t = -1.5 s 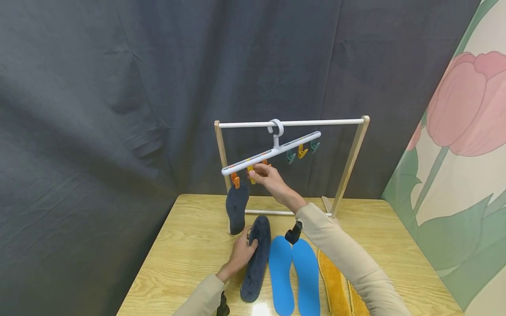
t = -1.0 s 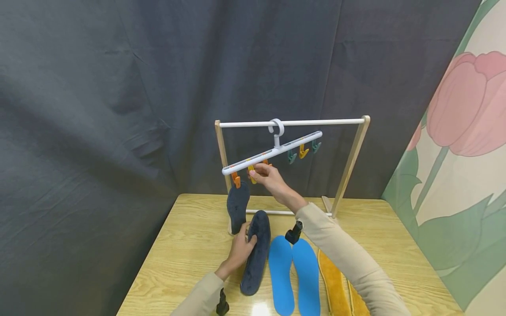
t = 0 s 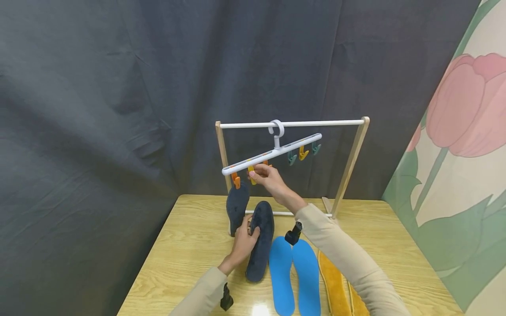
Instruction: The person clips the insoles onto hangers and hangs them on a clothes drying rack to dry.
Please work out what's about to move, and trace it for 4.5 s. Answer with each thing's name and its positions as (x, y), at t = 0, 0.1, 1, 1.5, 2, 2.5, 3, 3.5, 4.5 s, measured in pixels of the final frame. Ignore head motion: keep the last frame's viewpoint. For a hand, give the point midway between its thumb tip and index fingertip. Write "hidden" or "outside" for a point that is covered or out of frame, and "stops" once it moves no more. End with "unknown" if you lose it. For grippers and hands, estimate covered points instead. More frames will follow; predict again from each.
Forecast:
dark navy insole: (261, 241) (261, 241) (257, 234) (258, 228) (259, 224) (258, 222) (262, 218) (266, 215) (267, 211)
left hand: (263, 220) (263, 220) (258, 215) (258, 211) (257, 209) (256, 208) (258, 204) (261, 202) (263, 206)

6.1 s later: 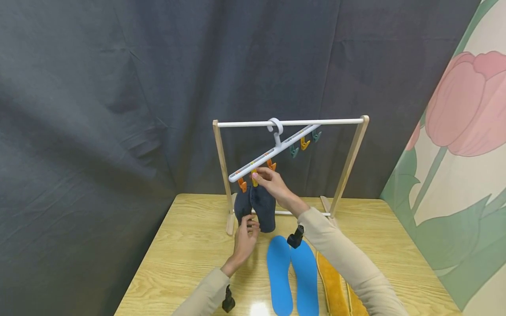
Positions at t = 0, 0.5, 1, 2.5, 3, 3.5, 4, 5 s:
left hand: (262, 221) (262, 224) (263, 225) (266, 233) (271, 247) (276, 252) (279, 255) (279, 259)
right hand: (260, 173) (260, 175) (261, 179) (269, 168) (273, 166) (272, 166) (271, 167) (271, 162)

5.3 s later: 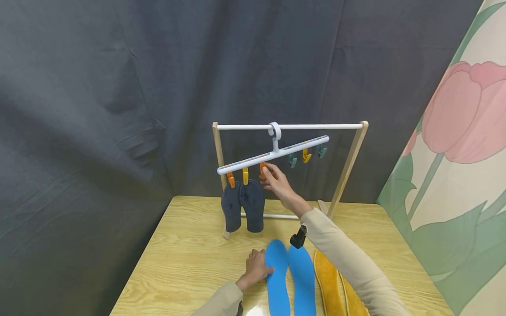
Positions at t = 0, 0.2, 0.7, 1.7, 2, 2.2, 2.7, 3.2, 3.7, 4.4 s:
blue insole: (277, 278) (277, 278) (277, 279) (276, 277) (275, 276) (275, 276) (273, 274) (270, 273) (269, 268) (270, 254)
left hand: (276, 262) (276, 262) (276, 262) (277, 261) (276, 258) (275, 258) (270, 254) (270, 248) (270, 244) (269, 231)

